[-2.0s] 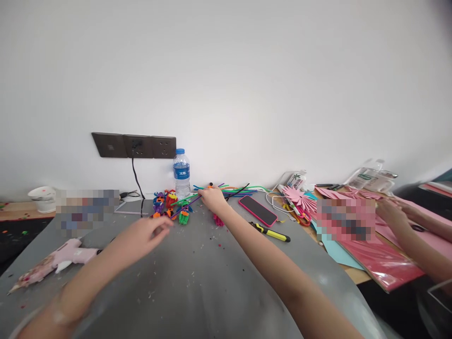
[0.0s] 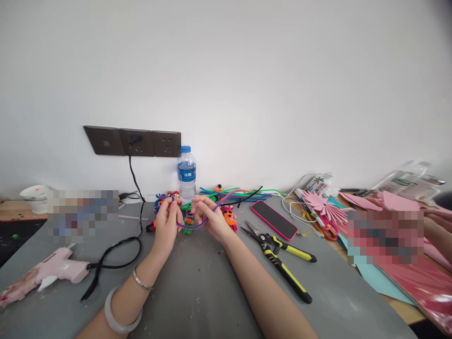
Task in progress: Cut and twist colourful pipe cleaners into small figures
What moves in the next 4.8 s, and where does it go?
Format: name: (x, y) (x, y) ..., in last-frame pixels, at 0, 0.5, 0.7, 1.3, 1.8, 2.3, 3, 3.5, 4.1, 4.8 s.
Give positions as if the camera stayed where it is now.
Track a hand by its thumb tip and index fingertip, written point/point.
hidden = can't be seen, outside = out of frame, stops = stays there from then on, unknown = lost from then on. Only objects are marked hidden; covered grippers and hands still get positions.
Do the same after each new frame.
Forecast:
purple pipe cleaner: (203, 223) (198, 203) (200, 197) (205, 191) (199, 200) (208, 193) (207, 189) (210, 190) (212, 193) (210, 195)
left hand: (178, 201)/(181, 203) (177, 202)/(181, 205) (182, 204)/(186, 205) (190, 208)/(194, 204) (194, 212)/(190, 199) (194, 212)/(193, 210) (188, 205)/(186, 205) (196, 211)/(193, 216) (190, 208)/(188, 208) (194, 212)/(194, 212)
right hand: (199, 202)/(194, 202) (196, 208)/(195, 212) (201, 201)/(202, 205) (204, 198)/(201, 199) (195, 208)/(193, 211) (203, 199)/(200, 203) (199, 205)/(198, 204) (203, 200)/(200, 199) (198, 207)/(199, 204) (207, 197)/(200, 195)

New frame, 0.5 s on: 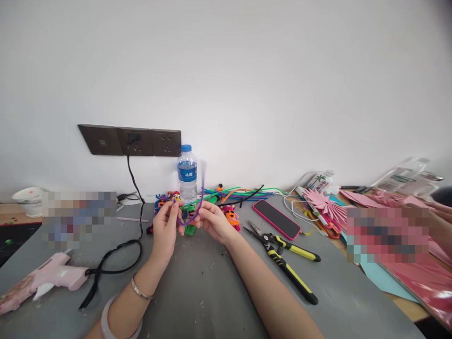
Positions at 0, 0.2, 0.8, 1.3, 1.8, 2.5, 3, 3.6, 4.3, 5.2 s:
purple pipe cleaner: (200, 204) (202, 197) (207, 192) (201, 201) (210, 194) (209, 189) (212, 190) (214, 194) (213, 196) (207, 235)
left hand: (179, 203)/(183, 207) (183, 205)/(188, 206) (192, 209)/(196, 206) (196, 214)/(192, 200) (197, 214)/(195, 211) (190, 207)/(187, 207) (198, 213)/(195, 217) (192, 210)/(190, 209) (196, 214)/(196, 214) (182, 204)/(178, 205)
right hand: (199, 209)/(198, 214) (203, 203)/(205, 206) (206, 199)/(203, 199) (198, 210)/(195, 213) (205, 200)/(202, 204) (202, 206)/(200, 205) (205, 201)/(202, 200) (200, 208)/(201, 206) (210, 198)/(202, 196) (207, 202)/(204, 214)

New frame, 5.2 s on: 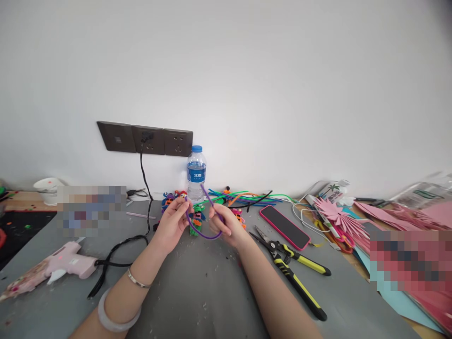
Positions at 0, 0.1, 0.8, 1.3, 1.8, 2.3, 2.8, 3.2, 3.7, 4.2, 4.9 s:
purple pipe cleaner: (214, 236) (213, 241) (212, 245) (214, 247) (214, 238) (203, 202) (209, 232) (208, 215) (198, 201) (209, 209) (193, 199)
black and yellow cutters: (287, 261) (287, 261) (287, 261) (287, 261) (287, 261) (287, 261) (287, 261) (287, 261) (287, 261) (297, 277) (221, 244)
left hand: (190, 204)/(186, 204) (191, 204)/(186, 204) (193, 206)/(194, 199) (196, 208)/(194, 208) (194, 207)/(192, 209) (190, 202)/(187, 204) (214, 243)/(216, 242) (209, 215)/(200, 232) (201, 211)/(194, 226) (209, 223)/(210, 229) (193, 211)/(196, 215)
right hand: (215, 203)/(212, 215) (210, 209)/(205, 220) (201, 216)/(196, 227) (200, 218)/(199, 231) (201, 213)/(212, 228) (222, 196)/(224, 213) (216, 201)/(219, 216) (216, 200)/(219, 205) (248, 204)/(242, 196) (298, 291)/(297, 261) (222, 242)/(209, 241)

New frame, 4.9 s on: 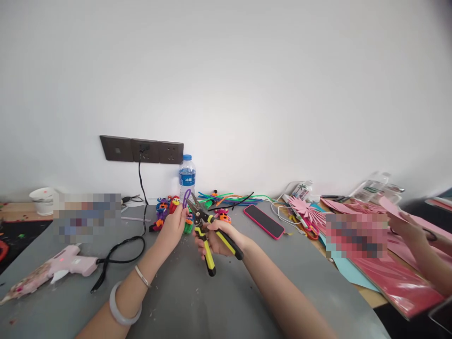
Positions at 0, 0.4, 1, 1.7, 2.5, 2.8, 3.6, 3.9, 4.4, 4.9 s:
purple pipe cleaner: (186, 200) (187, 202) (190, 202) (195, 208) (196, 210) (201, 210) (194, 199) (204, 204) (199, 210) (200, 211)
black and yellow cutters: (209, 231) (209, 228) (210, 224) (222, 231) (253, 236) stops
left hand: (186, 210)/(188, 214) (185, 211)/(188, 214) (189, 212)/(192, 215) (191, 216)/(194, 220) (200, 215)/(201, 220) (200, 213)/(201, 222) (196, 211)/(193, 213) (197, 214)/(197, 215) (191, 206)/(190, 207) (196, 211)/(195, 213)
right hand: (210, 229)/(200, 231) (207, 225)/(198, 229) (207, 222)/(199, 226) (212, 228)/(216, 228) (211, 211)/(209, 215) (199, 202)/(196, 208) (212, 201)/(222, 189) (201, 206)/(198, 209) (197, 209)/(197, 213) (202, 206)/(200, 209)

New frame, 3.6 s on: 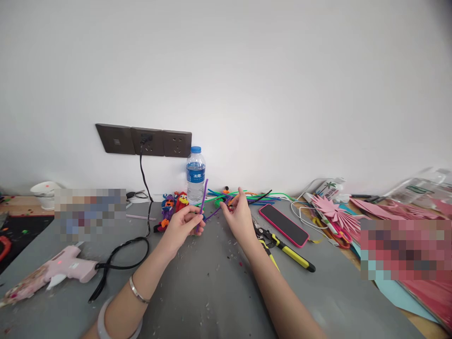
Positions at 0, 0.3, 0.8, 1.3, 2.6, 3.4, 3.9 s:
purple pipe cleaner: (203, 200) (214, 205) (209, 212) (211, 214) (206, 208) (207, 213) (179, 191)
left hand: (206, 214)/(202, 215) (206, 217)/(206, 217) (199, 208)/(198, 209) (205, 215)/(205, 215) (201, 211)/(199, 205) (199, 216)/(204, 211) (173, 197)/(172, 191)
right hand: (223, 201)/(234, 187) (211, 208)/(207, 211) (207, 213)/(206, 216) (213, 209)/(211, 211) (217, 204)/(216, 205) (204, 214)/(206, 223) (233, 195)/(231, 206)

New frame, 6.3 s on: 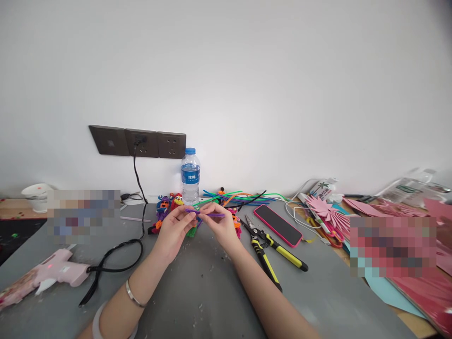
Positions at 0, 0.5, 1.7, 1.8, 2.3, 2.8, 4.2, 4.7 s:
left hand: (195, 212)/(192, 209) (193, 212)/(189, 212) (204, 223)/(195, 224) (204, 225)/(197, 227) (203, 226)/(200, 226) (198, 218)/(197, 214) (204, 222)/(202, 222) (199, 218)/(199, 214)
right hand: (199, 214)/(203, 217) (197, 218)/(193, 220) (200, 218)/(202, 220) (200, 220)/(203, 220) (202, 219)/(204, 217) (206, 212)/(209, 213) (201, 216)/(202, 215) (200, 215)/(198, 210)

